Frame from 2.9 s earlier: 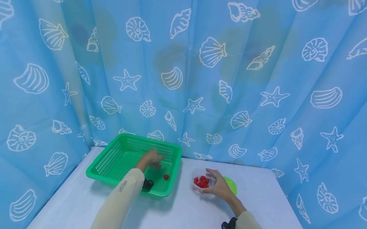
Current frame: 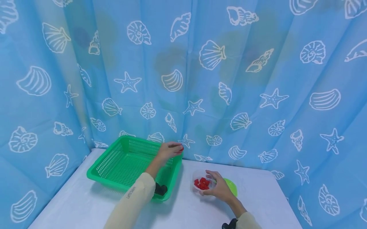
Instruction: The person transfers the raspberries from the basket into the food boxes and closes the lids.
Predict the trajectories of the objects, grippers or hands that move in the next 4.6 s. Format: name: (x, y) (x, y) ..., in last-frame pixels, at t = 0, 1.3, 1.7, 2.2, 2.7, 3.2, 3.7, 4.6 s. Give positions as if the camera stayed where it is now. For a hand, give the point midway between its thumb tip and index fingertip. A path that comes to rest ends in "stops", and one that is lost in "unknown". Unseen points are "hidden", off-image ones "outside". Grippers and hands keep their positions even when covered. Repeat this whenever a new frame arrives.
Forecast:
red raspberry: (181, 148) (204, 172) (205, 176) hidden hidden hidden hidden hidden
left hand: (185, 145) (206, 168) (207, 172) (208, 174) (208, 175) (208, 175) (207, 172) (202, 171)

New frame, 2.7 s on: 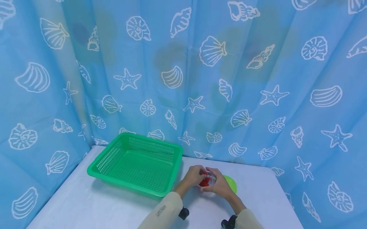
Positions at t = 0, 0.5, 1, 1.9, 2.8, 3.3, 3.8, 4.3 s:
left hand: (208, 172) (208, 172) (207, 169) (202, 168) (222, 184) (228, 198) (228, 193) (228, 190)
right hand: (205, 174) (205, 174) (205, 175) (209, 177) (232, 170) (233, 176) (235, 179) (240, 178)

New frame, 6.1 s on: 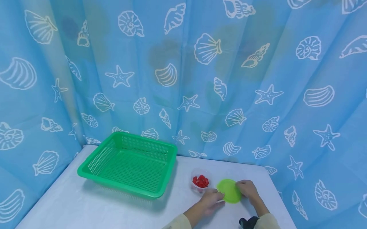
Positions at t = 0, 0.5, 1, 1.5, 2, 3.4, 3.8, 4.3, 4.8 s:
round lime-green lid: (229, 191) (231, 190) (232, 187) (230, 175) (215, 166) (203, 172) (201, 177) stops
left hand: (224, 190) (226, 191) (225, 187) (221, 169) (203, 155) (195, 164) (194, 168) stops
right hand: (239, 182) (240, 180) (240, 175) (241, 167) (228, 158) (215, 166) (214, 172) (213, 172) (216, 170)

